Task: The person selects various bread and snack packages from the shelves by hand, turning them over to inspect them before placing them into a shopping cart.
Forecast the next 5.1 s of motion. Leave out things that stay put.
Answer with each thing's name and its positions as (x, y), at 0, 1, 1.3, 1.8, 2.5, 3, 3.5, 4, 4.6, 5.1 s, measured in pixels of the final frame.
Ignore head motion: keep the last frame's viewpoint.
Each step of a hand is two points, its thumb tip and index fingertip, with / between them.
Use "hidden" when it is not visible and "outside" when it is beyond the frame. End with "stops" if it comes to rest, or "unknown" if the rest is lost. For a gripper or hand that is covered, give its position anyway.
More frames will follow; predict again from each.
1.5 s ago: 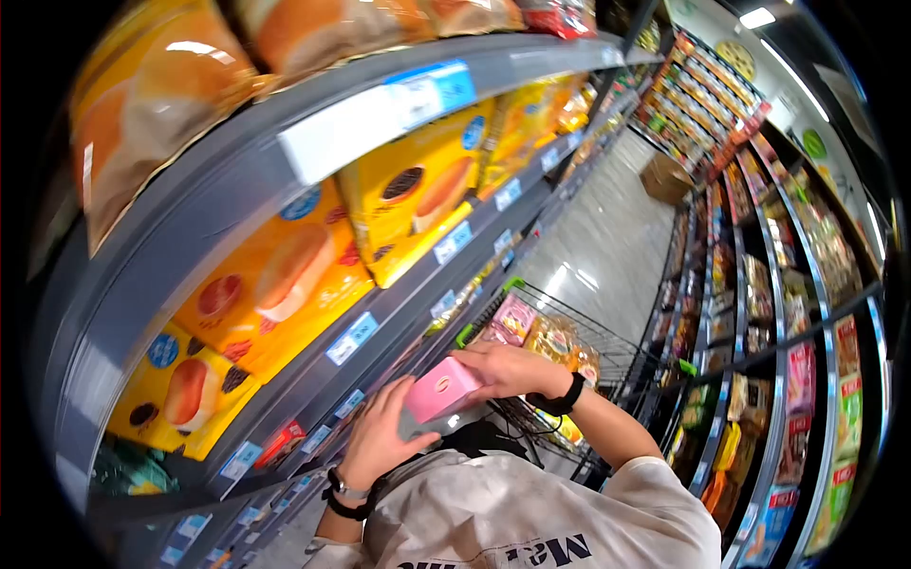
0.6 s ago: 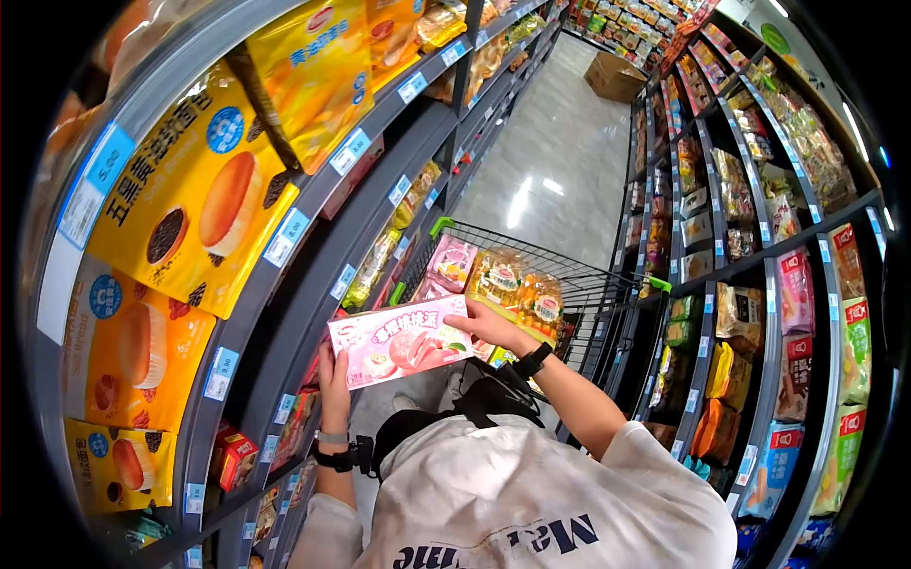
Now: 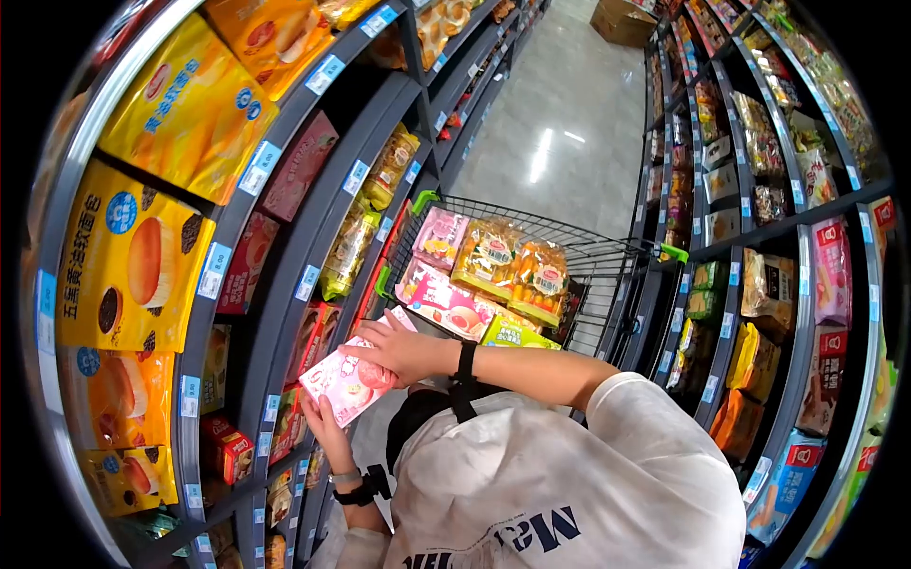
pink peach snack box: (359, 368) (569, 288) (566, 281) (558, 294) stops
yellow black-grain bread bag: (131, 478) (131, 478) (131, 478) (131, 478) (131, 478) (138, 473) (147, 508) (195, 516) (301, 401) (489, 252)
left hand: (321, 393)/(318, 383) (334, 363)/(333, 350) (332, 373)/(330, 359) (230, 423)/(218, 406) (152, 507)/(148, 507) (149, 501)/(153, 502) (162, 543)/(153, 527) (247, 551)/(228, 544) (333, 443)/(294, 422) (281, 447)/(266, 425)
right hand: (395, 384)/(344, 345) (552, 296)/(573, 289) (549, 303)/(556, 304) (428, 275)/(429, 263) (173, 433)/(154, 423) (166, 427)/(151, 417) (167, 478)/(142, 447) (245, 516)/(202, 477) (350, 429)/(331, 359) (496, 261)/(506, 248)

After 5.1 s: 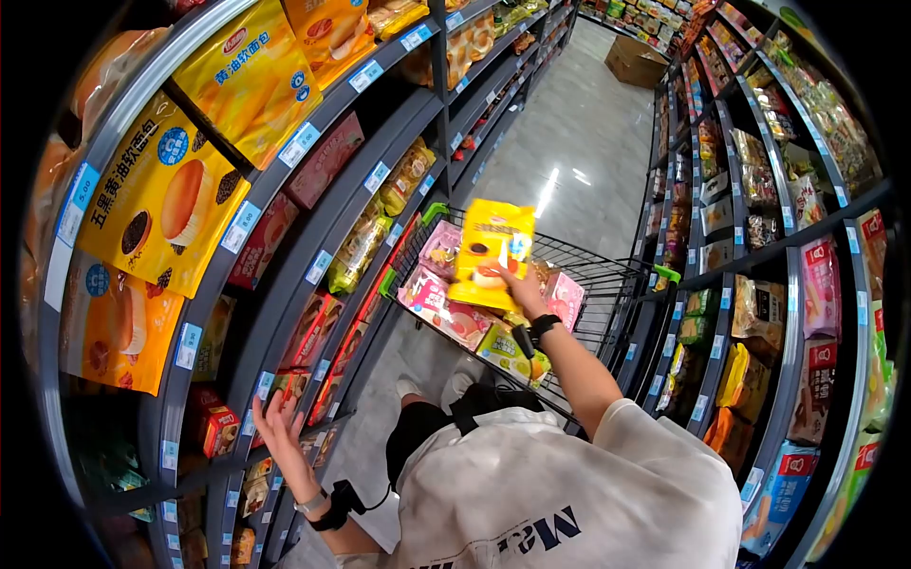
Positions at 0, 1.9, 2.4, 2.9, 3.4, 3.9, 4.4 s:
yellow black-grain bread bag: (492, 256) (524, 278) stops
orange and white bread bag: (121, 324) (121, 324) (121, 324) (115, 391) (139, 408) (233, 284) (477, 228)
left hand: (272, 407)/(260, 388) (125, 476)/(126, 467) (129, 387)/(132, 388) (120, 439)/(124, 429) (178, 459)/(149, 436) (236, 353)/(204, 319) (344, 291)/(335, 259)
right hand: (499, 265)/(508, 255) (329, 250)/(327, 242) (176, 330)/(162, 307) (129, 362)/(117, 303) (172, 402)/(165, 361) (281, 327)/(289, 256) (495, 239)/(499, 233)

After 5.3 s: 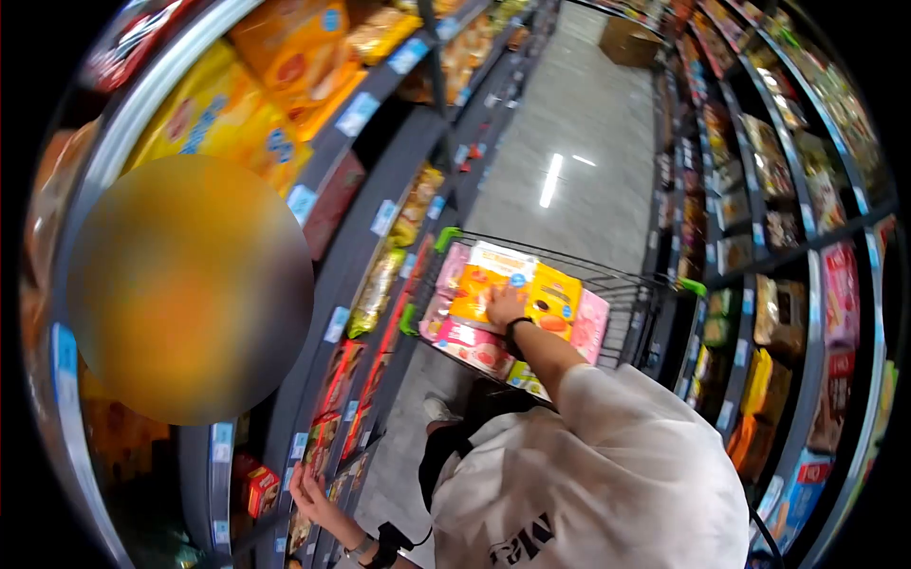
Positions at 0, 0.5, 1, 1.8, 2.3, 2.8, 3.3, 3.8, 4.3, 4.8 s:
yellow black-grain bread bag: (163, 316) (163, 316) (166, 323) (178, 435) (198, 480) (257, 401) (395, 360) (567, 283) (590, 323) (594, 313)
left hand: (305, 471)/(301, 462) (238, 443)/(232, 433) (182, 370)/(151, 368) (213, 475)/(189, 477) (217, 523)/(203, 504) (274, 470)/(246, 424) (362, 420)/(329, 367) (379, 399)/(367, 367) (383, 399)/(368, 374) (360, 406)/(346, 379)
right hand: (489, 298)/(494, 281) (496, 317)/(494, 296) (491, 319)/(497, 296) (337, 308)/(330, 281) (253, 393)/(249, 373) (312, 431)/(313, 375) (445, 406)/(459, 327) (599, 298)/(596, 283) (597, 334)/(617, 320) (572, 335)/(578, 307)

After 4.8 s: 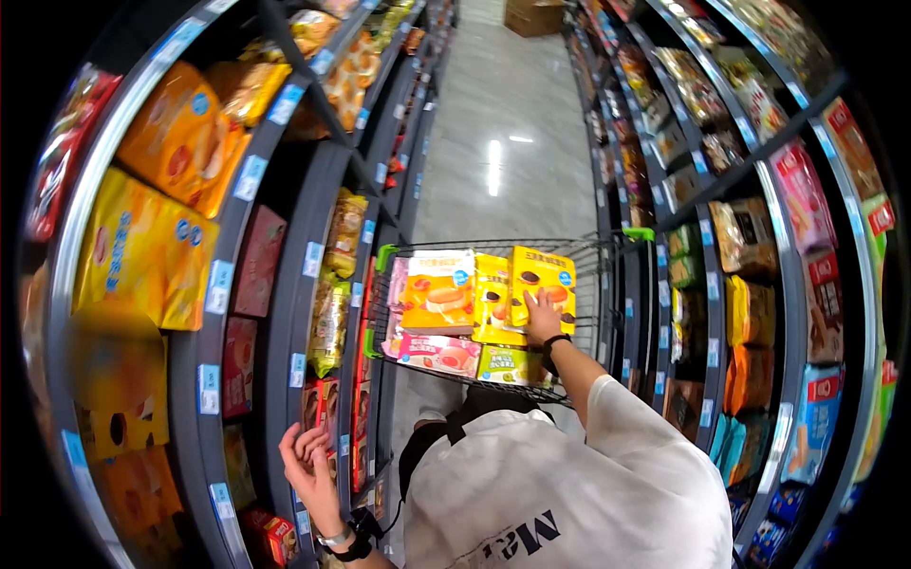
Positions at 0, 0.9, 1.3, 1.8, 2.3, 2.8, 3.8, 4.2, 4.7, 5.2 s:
yellow black-grain bread bag: (544, 290) (536, 249) (535, 236) (534, 220) stops
yellow butter bread bag with blue lettering: (147, 253) (147, 253) (147, 253) (140, 256) (130, 285) (152, 281) (330, 340) (343, 359) (469, 262) (515, 288)
left hand: (315, 441)/(298, 420) outside (157, 379)/(134, 380) (154, 296)/(131, 301) (133, 309)/(126, 307) (144, 319)/(144, 307) (339, 380)/(322, 351) (343, 397)/(331, 370) (326, 372)/(322, 353) (337, 346)/(336, 333)
right hand: (529, 318)/(527, 289) (505, 268)/(509, 241) (508, 278)/(515, 251) (519, 292)/(522, 262) (522, 299)/(527, 268) (472, 295)/(467, 263) (353, 344)/(355, 320) (358, 377)/(365, 345) (491, 267)/(487, 248) (535, 265)/(526, 258)

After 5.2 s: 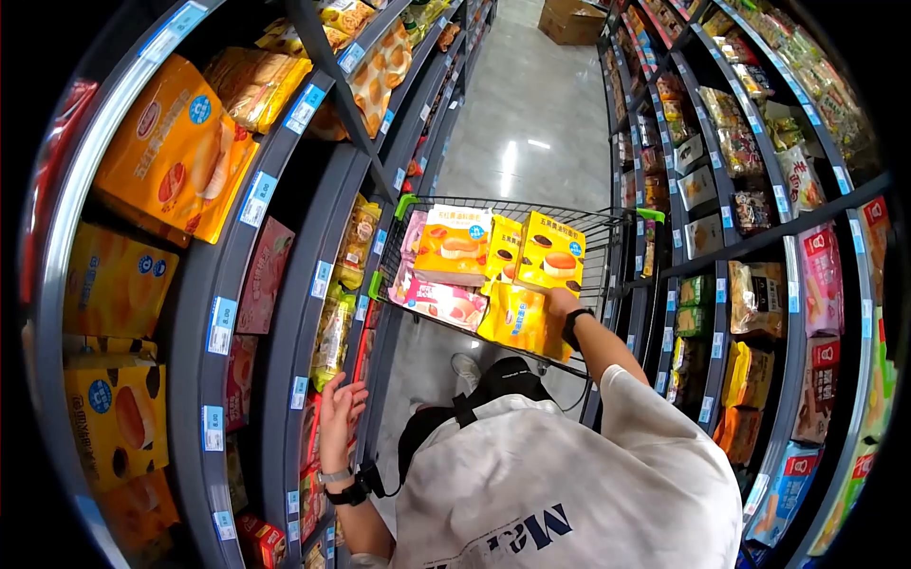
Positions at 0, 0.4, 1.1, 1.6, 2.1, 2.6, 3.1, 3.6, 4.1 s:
orange bread bag: (178, 149) (178, 149) (178, 149) (177, 156) (143, 226) (137, 250) (368, 265) (439, 262) (448, 274)
left hand: (346, 386)/(344, 370) (335, 391)/(332, 376) (199, 223)/(159, 227) (169, 177)/(146, 182) (145, 254)/(123, 259) (120, 291)/(108, 286) (330, 322)/(308, 291) (234, 467)/(227, 450) (249, 469)/(246, 457)
right hand: (548, 302)/(540, 292) (539, 300)/(531, 289) (469, 300)/(460, 293) (504, 290)/(499, 278) (472, 292)/(462, 278) (411, 278)/(397, 257) (415, 271)/(398, 232) (467, 277)/(457, 223) (478, 288)/(467, 233)

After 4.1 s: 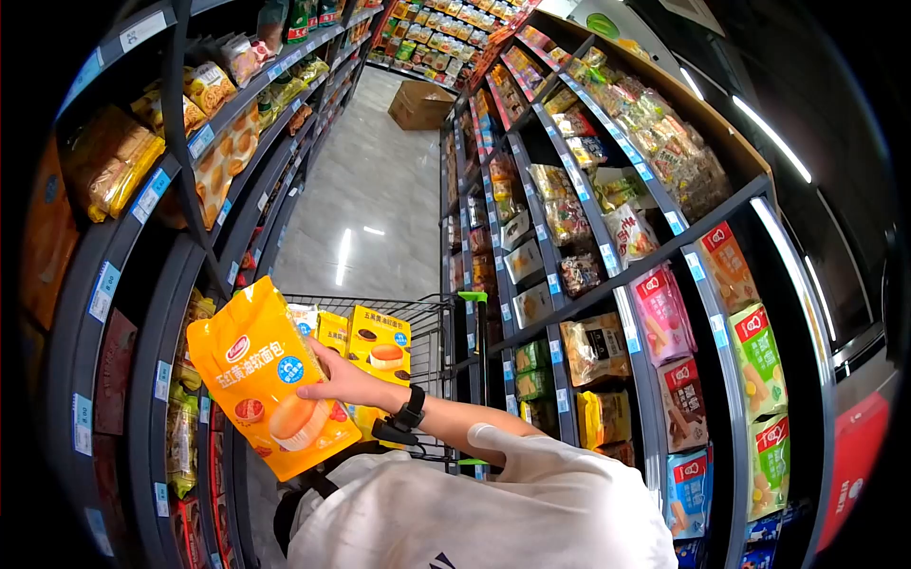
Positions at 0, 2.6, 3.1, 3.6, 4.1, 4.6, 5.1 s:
orange bread bag: (270, 378) hidden (305, 319) (331, 327) (273, 394) (268, 391) (278, 394)

